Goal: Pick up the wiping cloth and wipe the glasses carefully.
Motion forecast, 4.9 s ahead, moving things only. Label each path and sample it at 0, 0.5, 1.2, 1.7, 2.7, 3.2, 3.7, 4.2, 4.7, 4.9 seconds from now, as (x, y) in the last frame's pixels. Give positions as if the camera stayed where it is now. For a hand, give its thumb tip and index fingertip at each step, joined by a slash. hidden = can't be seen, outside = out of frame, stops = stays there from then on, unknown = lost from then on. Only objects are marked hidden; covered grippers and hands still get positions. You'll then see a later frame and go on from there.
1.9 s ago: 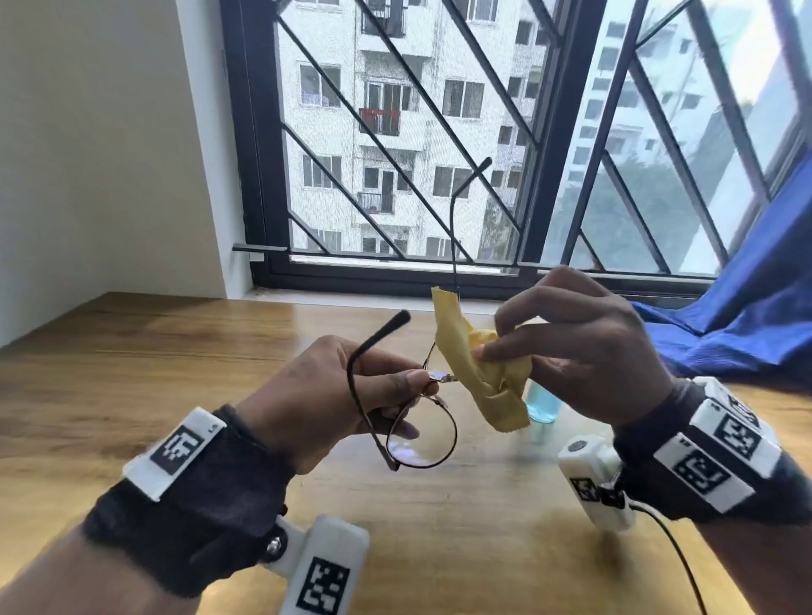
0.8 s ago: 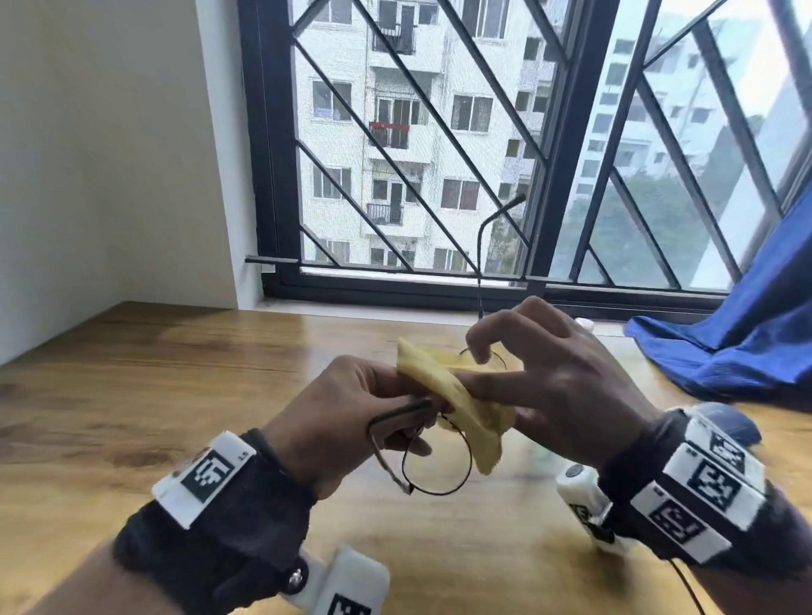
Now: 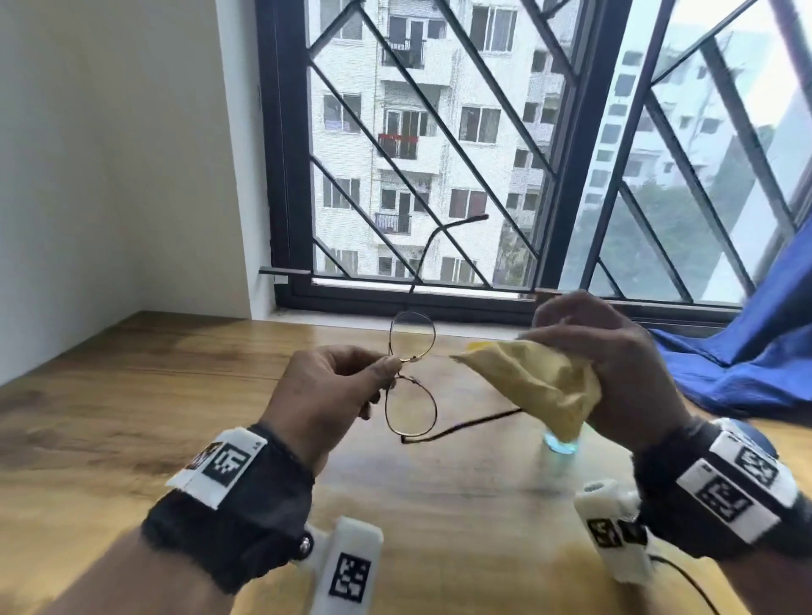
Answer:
thin metal-framed glasses: (406, 368) (408, 364) (405, 368) (419, 369) (410, 364) (428, 369) (425, 368) (424, 372) (416, 378) (399, 373)
yellow wiping cloth: (539, 380) (498, 412) (423, 407) (444, 419) (443, 422) (448, 427) (459, 418) (450, 424) (457, 428) (439, 419)
left hand: (398, 367)/(396, 371) (397, 362)/(394, 364) (394, 367)/(396, 370) (408, 368)/(406, 371) (397, 364)/(393, 368) (419, 367)/(414, 370) (416, 368)/(412, 376) (413, 377)/(410, 389) (415, 376)/(402, 395) (396, 371)/(387, 385)
right hand: (520, 363)/(510, 373) (487, 422)/(495, 422) (415, 345)/(444, 396) (416, 386)/(452, 390) (432, 343)/(428, 394) (417, 405)/(441, 396) (434, 396)/(438, 388) (428, 405)/(437, 399) (409, 419)/(442, 406) (424, 381)/(419, 397)

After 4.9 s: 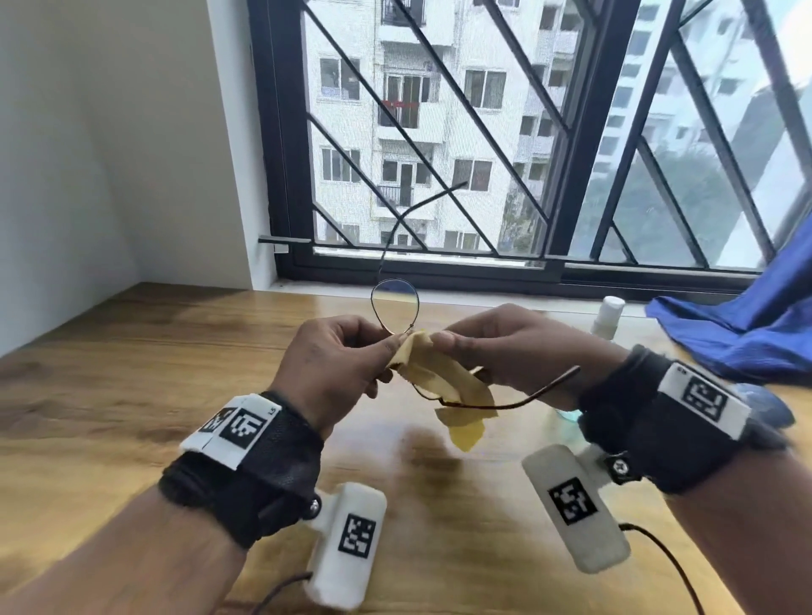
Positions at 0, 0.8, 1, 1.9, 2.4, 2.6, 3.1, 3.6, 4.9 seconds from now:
thin metal-framed glasses: (406, 339) (420, 332) (404, 315) (425, 334) (432, 335) (422, 332) (423, 336) (432, 349) (418, 332)
yellow wiping cloth: (448, 384) (473, 390) (440, 380) (442, 402) (440, 403) (458, 411) (461, 411) (451, 414) (446, 397)
left hand: (403, 336)/(394, 351) (420, 332)/(405, 352) (394, 310)/(384, 331) (423, 331)/(404, 353) (426, 333)/(414, 354) (413, 330)/(405, 352) (415, 332)/(407, 354) (427, 345)/(414, 363) (414, 329)/(406, 346)
right hand: (433, 345)/(426, 363) (429, 358)/(447, 365) (441, 370)/(437, 370) (430, 391)/(440, 386) (415, 378)/(437, 377) (426, 359)/(442, 374) (421, 365)/(427, 365) (417, 384)/(433, 390) (427, 354)/(424, 365)

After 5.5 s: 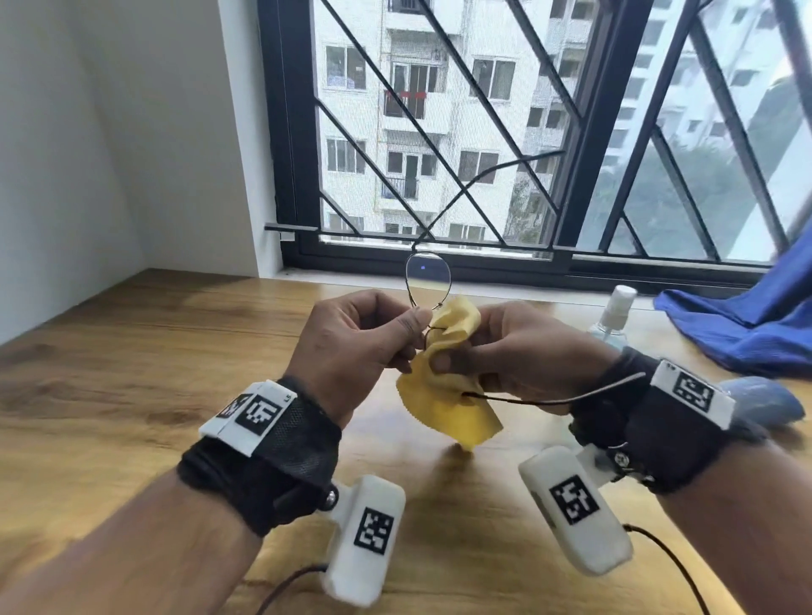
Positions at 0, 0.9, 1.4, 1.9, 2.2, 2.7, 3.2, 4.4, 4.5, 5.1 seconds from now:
thin metal-framed glasses: (431, 318) (432, 298) (411, 282) (395, 279) (414, 306) (431, 323) (436, 328) (433, 326) stops
yellow wiping cloth: (447, 378) (456, 373) (449, 367) (462, 384) (477, 299) (451, 338) (458, 342) (466, 354) (470, 357) (451, 345)
left hand: (423, 314)/(418, 329) (422, 301)/(408, 311) (406, 281)/(391, 292) (391, 287)/(375, 297) (409, 312)/(399, 316) (414, 311)/(416, 332) (419, 317)/(420, 338) (425, 315)/(425, 327) (422, 313)/(425, 325) (417, 312)/(417, 326)
right hand: (439, 371)/(429, 358) (444, 367)/(441, 373) (442, 376)/(430, 368) (445, 357)/(452, 376) (466, 292)/(466, 298) (432, 335)/(450, 335) (430, 339)/(470, 342) (438, 333)/(462, 337) (441, 330)/(459, 334) (440, 335)/(451, 335)

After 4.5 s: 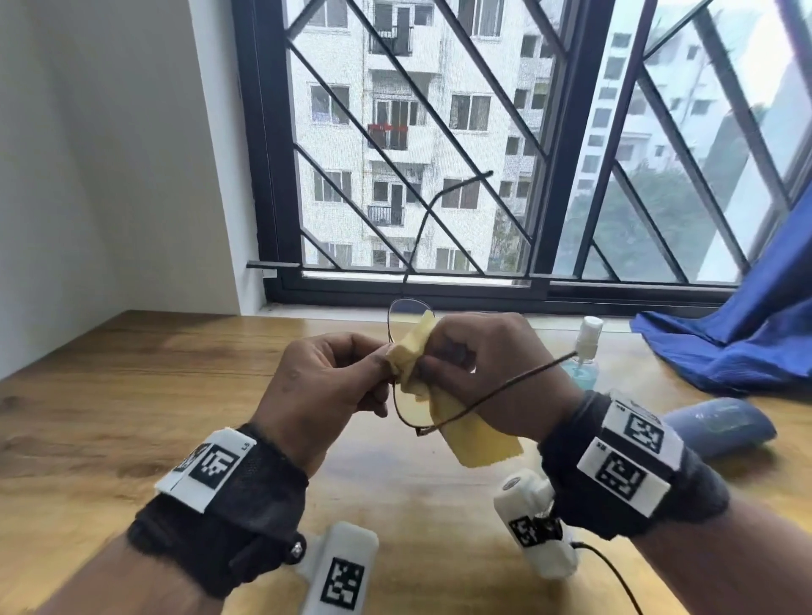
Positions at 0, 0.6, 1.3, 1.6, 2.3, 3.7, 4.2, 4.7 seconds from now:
thin metal-framed glasses: (406, 363) (402, 364) (405, 364) (396, 349) (408, 368) (410, 362) (407, 362) (398, 356)
yellow wiping cloth: (444, 396) (425, 383) (427, 383) (434, 349) (419, 358) (408, 353) (410, 352) (424, 397)
left hand: (396, 353)/(400, 365) (391, 352)/(392, 366) (393, 353)/(394, 367) (385, 344)/(383, 360) (396, 355)/(392, 377) (398, 354)/(395, 368) (397, 356)/(393, 371) (387, 346)/(383, 358)
right hand: (416, 368)/(432, 373) (415, 374)/(425, 374) (421, 370)/(434, 379) (427, 332)/(435, 336) (420, 368)/(418, 353) (428, 353)/(418, 342) (418, 355)/(426, 353) (435, 386)/(437, 392)

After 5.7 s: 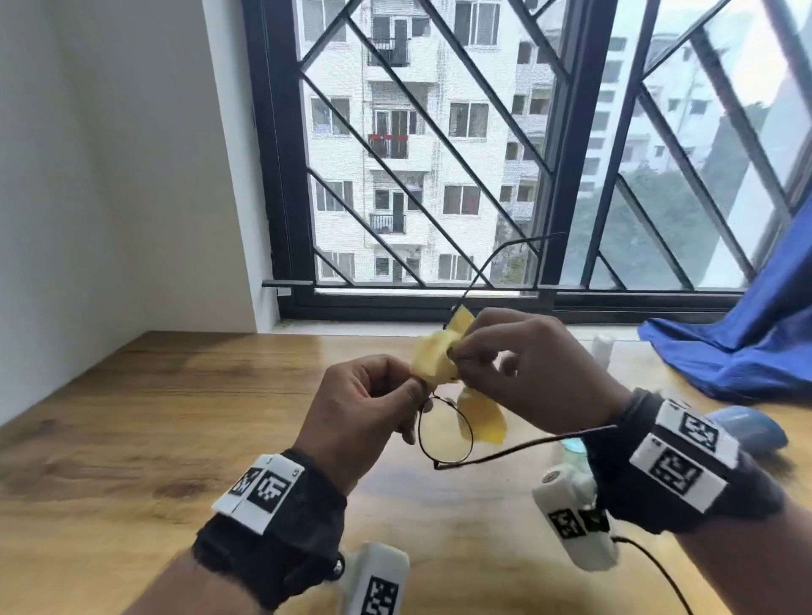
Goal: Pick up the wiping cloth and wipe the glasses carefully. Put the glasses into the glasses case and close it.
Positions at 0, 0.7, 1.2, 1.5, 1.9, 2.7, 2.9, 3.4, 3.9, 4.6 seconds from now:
thin metal-framed glasses: (439, 391) (452, 397) (451, 396) (407, 366) (431, 371) (479, 372) (484, 377) (471, 376) (463, 410) (457, 460)
yellow wiping cloth: (457, 370) (754, 484) (733, 520) stops
left hand: (426, 383)/(425, 393) (436, 379)/(433, 391) (434, 380)/(433, 392) (398, 364)/(399, 373) (412, 368)/(411, 387) (400, 363)/(394, 358) (408, 370)/(407, 366) (395, 363)/(401, 358) (399, 406)/(397, 413) (401, 421)/(400, 429)
right hand: (458, 369)/(453, 364) (772, 443)/(738, 431) (713, 458)/(696, 439) (471, 432)/(488, 416) (502, 366)/(507, 365) (548, 354)/(564, 328) (553, 355)/(564, 339) (531, 371)/(523, 366) (525, 411)/(517, 410) (524, 440)/(527, 445)

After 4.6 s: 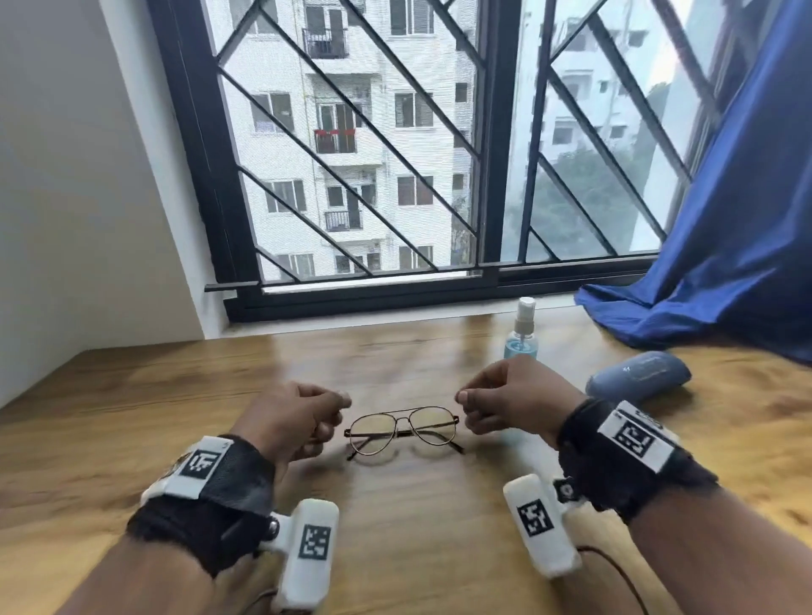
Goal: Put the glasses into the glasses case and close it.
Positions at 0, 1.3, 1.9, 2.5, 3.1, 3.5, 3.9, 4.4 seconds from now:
blue glasses case: (638, 379) (479, 309) (360, 320) (377, 359) (402, 354) (419, 356) (341, 296) (340, 299)
left hand: (347, 403)/(348, 411) (334, 308)/(370, 325) (313, 306)/(314, 287) (382, 375)/(418, 362) (378, 362)/(376, 342) (390, 377)/(369, 294) (333, 338)/(294, 255) (333, 346)/(287, 265)
right hand: (463, 404)/(467, 408) (477, 317)/(435, 271) (417, 309)/(390, 309) (392, 361)/(373, 323) (409, 377)/(397, 327) (442, 318)/(438, 313) (442, 317)/(441, 320) (394, 408)/(401, 408)

